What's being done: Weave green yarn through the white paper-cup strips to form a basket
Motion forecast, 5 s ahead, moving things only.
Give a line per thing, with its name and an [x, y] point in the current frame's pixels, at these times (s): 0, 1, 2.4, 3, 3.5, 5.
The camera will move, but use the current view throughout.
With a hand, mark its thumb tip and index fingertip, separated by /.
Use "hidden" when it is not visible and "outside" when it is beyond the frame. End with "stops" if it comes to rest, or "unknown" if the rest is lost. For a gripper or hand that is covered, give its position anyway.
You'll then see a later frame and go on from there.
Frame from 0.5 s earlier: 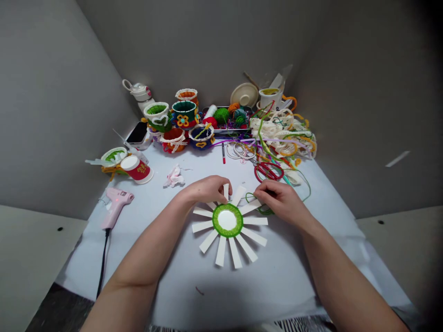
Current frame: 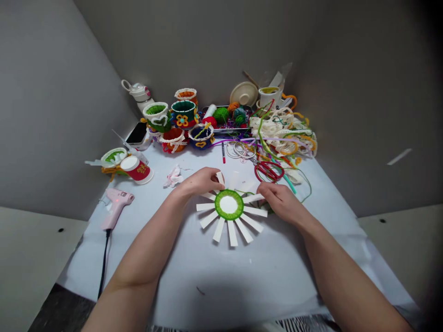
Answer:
white paper-cup basket with green weaving: [229, 205] [227, 213] [227, 197] [232, 217] [229, 211] [230, 223]
left hand: [224, 189]/[222, 187] [226, 197]/[230, 187] [220, 184]/[217, 179] [232, 207]/[238, 187] [227, 194]/[232, 186] [231, 208]/[239, 189]
right hand: [258, 188]/[262, 201] [254, 194]/[252, 200] [251, 193]/[261, 204] [251, 204]/[264, 213] [255, 195]/[252, 194] [251, 213]/[265, 218]

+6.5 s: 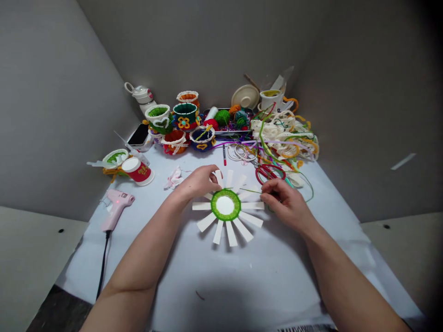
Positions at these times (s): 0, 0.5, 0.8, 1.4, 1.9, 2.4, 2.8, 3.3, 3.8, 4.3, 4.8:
white paper-cup basket with green weaving: [226, 205] [232, 206] [235, 223] [229, 214] [228, 205] [234, 217] [233, 221] [229, 209] [228, 204] [232, 208] [229, 224]
green yarn strand: [252, 191] [253, 198] [254, 209] [255, 199] [253, 196] [255, 205] [252, 208] [252, 193] [254, 191] [249, 200] [248, 209]
left hand: [219, 189]/[220, 181] [223, 189]/[220, 179] [232, 210]/[238, 185] [227, 198]/[230, 188] [222, 191]/[222, 181] [228, 200]/[227, 186] [234, 203]/[240, 195] [224, 192]/[226, 186] [223, 189]/[221, 184] [227, 192]/[223, 188] [233, 208]/[241, 193]
right hand: [262, 195]/[263, 193] [255, 198]/[263, 210] [255, 208]/[266, 220] [263, 194]/[269, 207] [265, 194]/[270, 207] [258, 207]/[274, 216] [256, 207]/[271, 217] [263, 193]/[263, 197] [264, 193]/[265, 198] [253, 200]/[263, 212] [251, 212]/[257, 221]

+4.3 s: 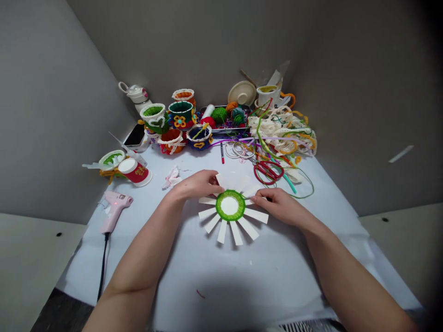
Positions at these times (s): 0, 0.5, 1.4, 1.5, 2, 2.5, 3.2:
white paper-cup basket with green weaving: [230, 206] [228, 222] [226, 209] [226, 209] [226, 203] [229, 192] [224, 213]
green yarn strand: [248, 197] [246, 207] [251, 192] [252, 192] [251, 189] [251, 186] [234, 195]
left hand: [225, 190]/[221, 187] [232, 207]/[239, 190] [220, 190]/[223, 184] [220, 190]/[223, 184] [219, 186]/[219, 181] [220, 179]/[216, 175] [210, 205]/[203, 191]
right hand: [252, 197]/[262, 209] [249, 210]/[256, 218] [259, 192]/[261, 197] [259, 192]/[261, 198] [262, 194]/[260, 191] [261, 182]/[260, 194] [240, 194]/[239, 202]

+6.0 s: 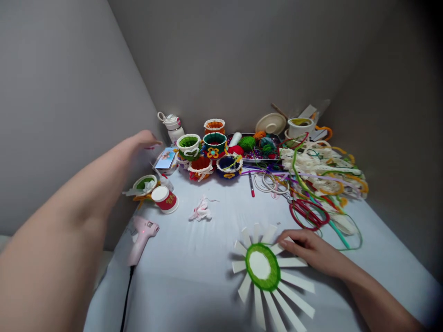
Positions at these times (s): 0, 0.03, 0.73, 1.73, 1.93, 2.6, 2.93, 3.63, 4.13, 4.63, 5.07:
white paper-cup basket with green weaving: [262, 267] [263, 266] [268, 267] [268, 271] [269, 276] [262, 263] [261, 249] [266, 280] [259, 263] [259, 250] [261, 252]
green yarn strand: hidden hidden [280, 245] [281, 251] [282, 253] [287, 242] [285, 244] [285, 254] [286, 239] [283, 236] [284, 233]
right hand: [280, 243]/[283, 254] [280, 243]/[283, 255] [283, 241]/[291, 253] [283, 245]/[285, 258] [284, 247]/[285, 259] [302, 245]/[304, 250] [293, 243]/[298, 255] [291, 262]/[306, 277] [298, 237]/[299, 244] [298, 234]/[297, 245] [305, 225]/[296, 233]

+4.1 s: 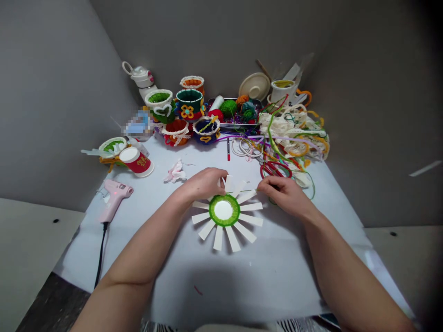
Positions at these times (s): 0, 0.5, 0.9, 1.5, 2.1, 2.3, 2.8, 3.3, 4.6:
white paper-cup basket with green weaving: [224, 210] [225, 200] [226, 201] [234, 205] [235, 217] [233, 206] [230, 208] [229, 204] [240, 210]
green yarn strand: [249, 190] [247, 187] [248, 186] [249, 192] [250, 202] [251, 197] [253, 186] [251, 186] [253, 196]
left hand: [223, 192]/[225, 189] [221, 185]/[221, 181] [221, 185]/[220, 183] [226, 189]/[225, 180] [236, 199]/[238, 197] [231, 190]/[234, 187] [227, 190]/[229, 187] [225, 187]/[227, 184] [233, 188]/[230, 173]
right hand: [259, 186]/[260, 193] [259, 184]/[258, 195] [266, 175]/[260, 186] [255, 194]/[261, 206] [253, 199]/[256, 210] [255, 198]/[251, 204] [263, 184]/[264, 187] [263, 187]/[263, 191] [255, 189]/[264, 202]

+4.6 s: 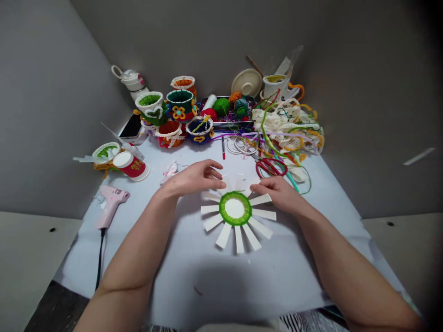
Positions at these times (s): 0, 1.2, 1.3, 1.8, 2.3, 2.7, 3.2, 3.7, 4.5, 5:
white paper-cup basket with green weaving: [235, 208] [225, 205] [225, 203] [226, 195] [227, 207] [230, 217] [228, 203] [226, 205] [231, 200] [230, 221]
green yarn strand: [248, 194] [246, 183] [246, 181] [245, 188] [249, 197] [244, 202] [254, 185] [249, 183] [247, 192] [245, 207]
left hand: [227, 188]/[225, 172] [220, 187]/[221, 184] [219, 185]/[219, 182] [219, 179]/[218, 176] [229, 193]/[229, 171] [232, 206]/[235, 185] [225, 188]/[228, 180] [224, 189]/[226, 181] [227, 186]/[226, 181] [235, 207]/[240, 189]
right hand: [250, 187]/[259, 200] [259, 184]/[257, 185] [260, 182]/[257, 184] [252, 188]/[255, 198] [255, 200]/[267, 209] [253, 204]/[266, 211] [256, 188]/[252, 198] [258, 181]/[258, 183] [248, 192]/[254, 204] [248, 208]/[255, 218]

